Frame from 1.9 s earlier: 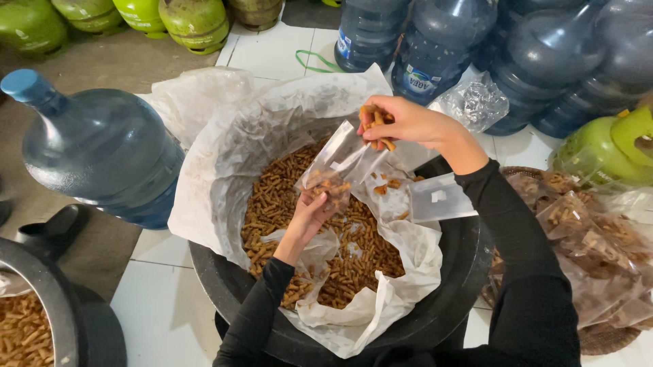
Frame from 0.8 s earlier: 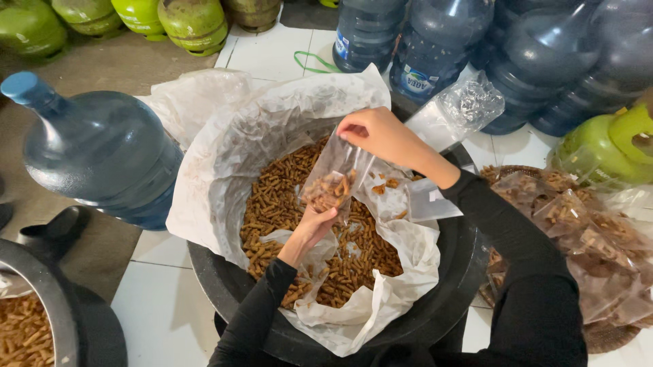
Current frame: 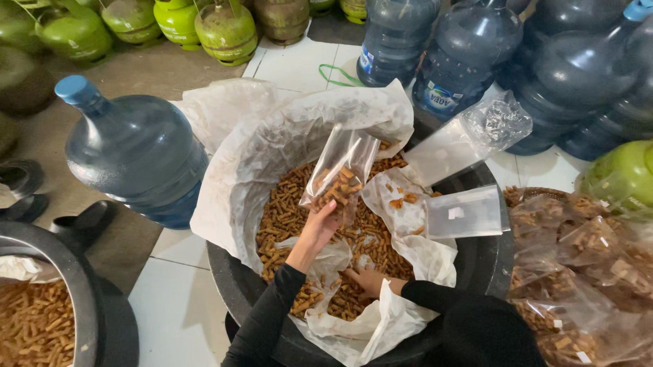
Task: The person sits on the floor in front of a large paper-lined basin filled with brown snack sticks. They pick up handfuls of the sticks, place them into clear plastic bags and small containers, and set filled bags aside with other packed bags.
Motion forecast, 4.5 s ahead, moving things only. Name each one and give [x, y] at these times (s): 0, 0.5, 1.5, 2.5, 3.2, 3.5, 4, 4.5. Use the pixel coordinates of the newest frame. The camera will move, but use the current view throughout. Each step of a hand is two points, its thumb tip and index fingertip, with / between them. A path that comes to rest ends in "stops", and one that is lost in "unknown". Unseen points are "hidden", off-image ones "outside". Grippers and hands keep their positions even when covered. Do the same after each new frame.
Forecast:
clear plastic snack bag: [340, 173] [340, 177] [347, 187] [344, 185] [444, 253] [591, 216] [630, 228] [605, 233]
left hand: [332, 202]/[335, 185] [326, 203]/[329, 189] [341, 214]/[343, 198] [334, 214]/[339, 198] [390, 251]/[393, 240] [384, 245]/[383, 238] [404, 242]/[403, 234] [539, 177]/[541, 159]
right hand: [358, 303]/[338, 267] [353, 292]/[347, 285] [355, 161]/[350, 147] [350, 160]/[363, 153] [551, 211]/[562, 217] outside outside outside

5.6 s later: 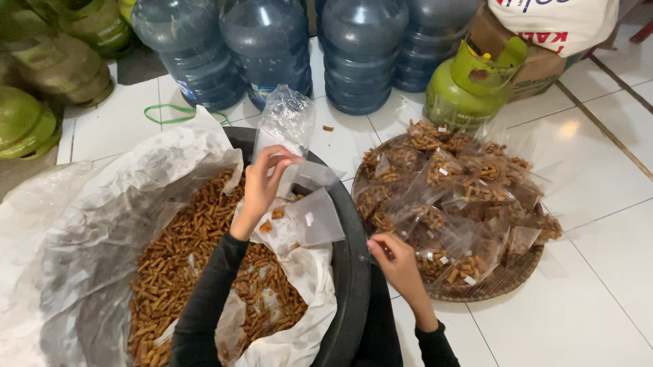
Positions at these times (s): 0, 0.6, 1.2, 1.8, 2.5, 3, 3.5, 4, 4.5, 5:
clear plastic snack bag: [309, 175] [215, 302] [216, 316] [209, 327] [218, 331] [221, 331] [219, 339] [219, 333] [206, 325] [188, 313]
left hand: [290, 160]/[285, 153] [203, 282]/[203, 275] [215, 294]/[228, 283] [206, 296]/[216, 286] [204, 311]/[207, 302] [206, 321]/[210, 310] [204, 323]/[204, 317] [205, 319]/[212, 313] [202, 311]/[197, 309] [202, 325]/[201, 307]
right hand: [371, 244]/[372, 241] [218, 300]/[218, 293] [222, 318]/[223, 306] [208, 327]/[206, 317] [211, 311]/[213, 305] [217, 313]/[220, 307] [216, 320]/[220, 311] [219, 314]/[221, 308] [211, 307]/[210, 298] [226, 300]/[226, 296]

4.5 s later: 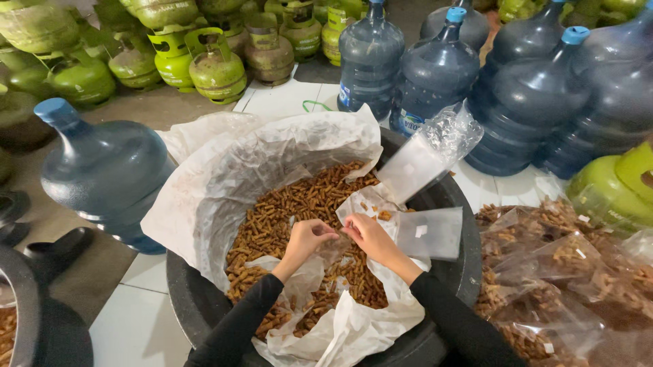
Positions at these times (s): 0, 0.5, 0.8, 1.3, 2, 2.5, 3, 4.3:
clear plastic snack bag: [335, 249] [324, 232] [324, 239] [326, 209] [326, 221] [329, 231] [273, 156] [284, 159]
left hand: [336, 236]/[331, 233] [341, 241]/[348, 226] [353, 258]/[368, 241] [366, 266]/[377, 229] [351, 246]/[370, 220] [343, 250]/[347, 212] [274, 174]/[256, 152] [280, 181]/[263, 151]
right hand: [346, 235]/[349, 228] [348, 244]/[347, 242] [357, 262]/[353, 260] [341, 238]/[332, 209] [351, 249]/[341, 228] [345, 245]/[349, 240] [318, 160]/[315, 144] [285, 196]/[270, 185]

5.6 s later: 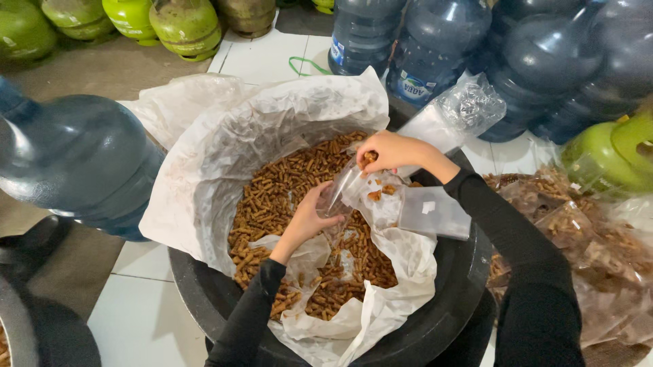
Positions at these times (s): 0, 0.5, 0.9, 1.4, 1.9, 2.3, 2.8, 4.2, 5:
clear plastic snack bag: [344, 188] [334, 188] [337, 192] [342, 193] [331, 200] [338, 204] [365, 195] [302, 166] [321, 169]
handful of brown snack sticks: [369, 158] [352, 163] [352, 174] hidden hidden hidden hidden hidden hidden
left hand: [343, 217]/[331, 181] [342, 215]/[328, 188] [340, 214]/[322, 184] [335, 220]/[320, 186] [334, 218]/[315, 187] [351, 226]/[327, 186] [373, 218]/[353, 181] [314, 185]/[290, 159] [322, 203]/[298, 173]
right hand: [368, 172]/[366, 170] [347, 182]/[347, 165] [355, 198]/[355, 181] [357, 201]/[356, 179] [345, 206]/[331, 196] [350, 207]/[343, 194] [374, 197]/[365, 183] [326, 192]/[309, 172] [358, 138]/[343, 133]

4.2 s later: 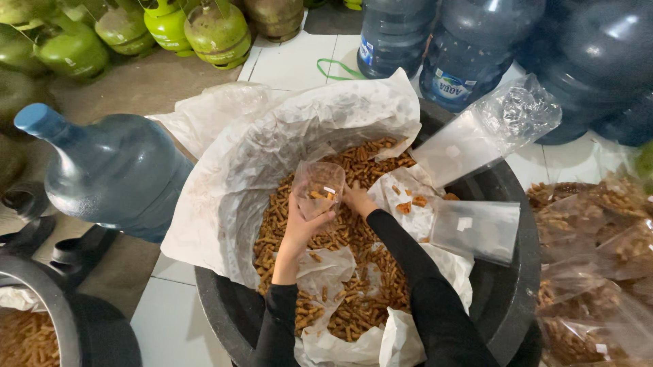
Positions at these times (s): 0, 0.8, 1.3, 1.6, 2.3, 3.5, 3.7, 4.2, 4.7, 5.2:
clear plastic snack bag: [319, 191] [339, 195] [346, 212] [343, 223] [354, 235] [340, 197] [356, 208] outside outside outside
handful of brown snack sticks: hidden [385, 158] [364, 184] hidden hidden hidden hidden hidden hidden hidden
left hand: [331, 213]/[307, 182] [340, 231]/[316, 197] [356, 240]/[330, 201] [359, 243]/[330, 201] [350, 240]/[341, 204] [338, 218]/[336, 206] [353, 228]/[354, 213] [380, 239]/[379, 234] [375, 239]/[375, 237] [411, 248]/[408, 238]
right hand: [349, 211]/[332, 189] [377, 167]/[361, 160] [369, 194]/[358, 183] [366, 206]/[354, 205] [369, 233]/[347, 221] [375, 160]/[384, 161] [385, 199]/[392, 198] outside outside outside

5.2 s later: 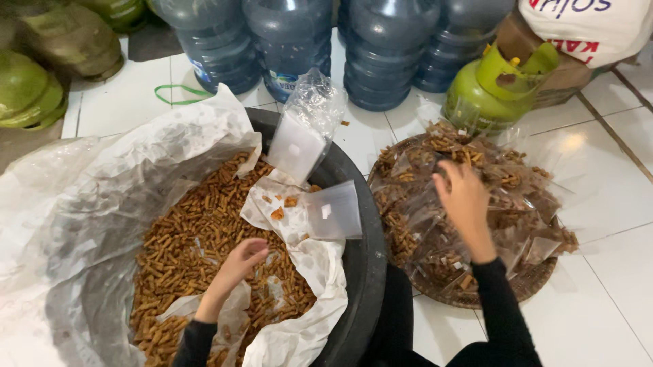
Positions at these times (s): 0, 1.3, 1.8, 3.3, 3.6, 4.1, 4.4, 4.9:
clear plastic snack bag: [334, 211] [301, 197] [246, 283] [236, 270] [231, 271] [183, 276] [195, 280] [204, 267]
left hand: [265, 252]/[266, 242] [293, 174]/[289, 174] [210, 262]/[213, 246] [211, 260]/[221, 252] [212, 262]/[216, 256] [205, 272]/[200, 261] [231, 292]/[231, 268] [274, 308]/[276, 282]
right hand: [435, 176]/[444, 164] [345, 246]/[348, 245] [241, 266]/[245, 261] [228, 237]/[241, 235] [228, 238]/[237, 237] [230, 263]/[218, 261] [243, 278]/[244, 275] [225, 288]/[204, 270]

